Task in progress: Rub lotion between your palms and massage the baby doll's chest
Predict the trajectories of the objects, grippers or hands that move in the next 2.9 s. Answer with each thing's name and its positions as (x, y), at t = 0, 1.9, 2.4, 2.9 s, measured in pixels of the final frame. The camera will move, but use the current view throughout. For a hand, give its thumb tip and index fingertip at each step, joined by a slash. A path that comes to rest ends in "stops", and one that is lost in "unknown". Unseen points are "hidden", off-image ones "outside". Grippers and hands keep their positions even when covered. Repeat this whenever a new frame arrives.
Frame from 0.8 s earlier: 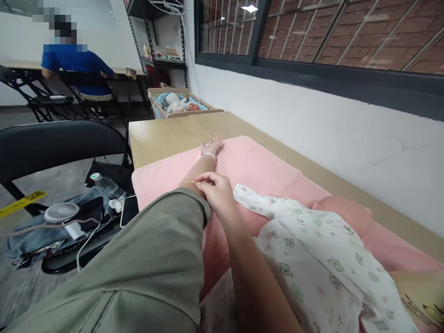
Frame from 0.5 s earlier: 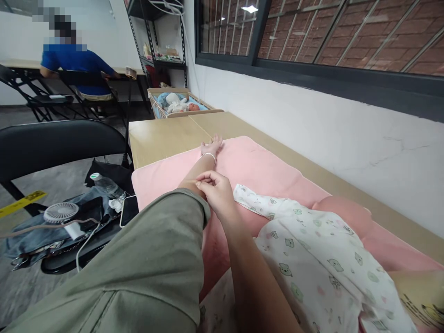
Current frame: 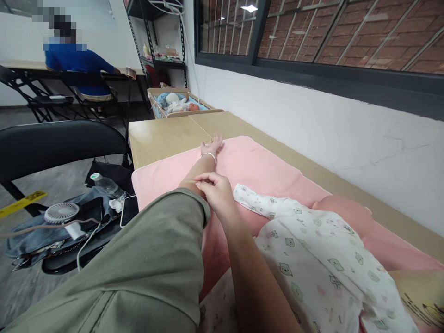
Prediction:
left hand: (202, 142)/(208, 136) outside outside outside

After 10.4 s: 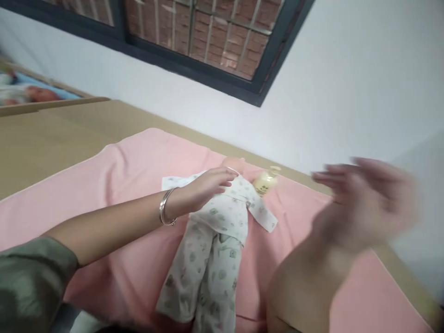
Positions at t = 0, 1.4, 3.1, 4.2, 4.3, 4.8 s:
left hand: (238, 174)/(241, 175) (249, 152)/(259, 158) unknown

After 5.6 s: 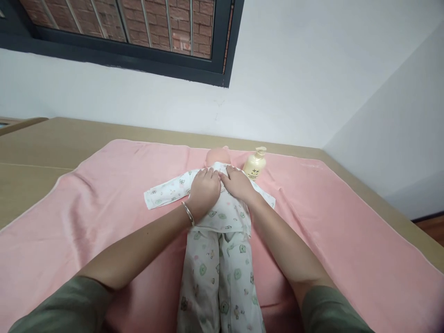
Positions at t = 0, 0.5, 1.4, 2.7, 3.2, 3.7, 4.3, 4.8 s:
right hand: (221, 173)/(224, 169) (224, 176)/(221, 173) (222, 172)/(222, 174) (217, 184)/(219, 175) (221, 175)/(221, 168) (220, 175)/(220, 166) (221, 177)/(217, 174) (220, 185)/(216, 173)

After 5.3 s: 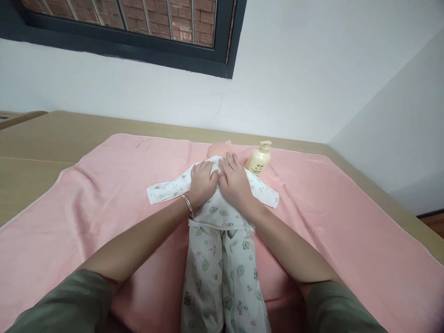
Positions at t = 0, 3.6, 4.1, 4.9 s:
left hand: (215, 170)/(217, 167) (215, 171)/(217, 166) (215, 170)/(217, 164) (244, 140)/(256, 144)

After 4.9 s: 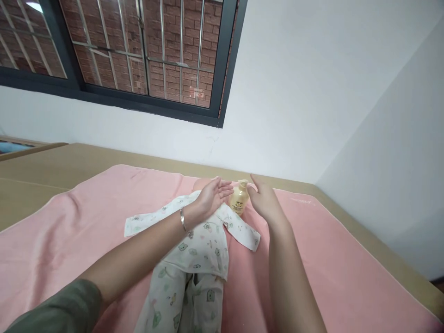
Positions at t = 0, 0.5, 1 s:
left hand: (219, 177)/(231, 181) (217, 173)/(231, 179) (203, 188)/(217, 194)
right hand: (250, 184)/(250, 173) (239, 190)/(238, 176) (240, 182)/(236, 179)

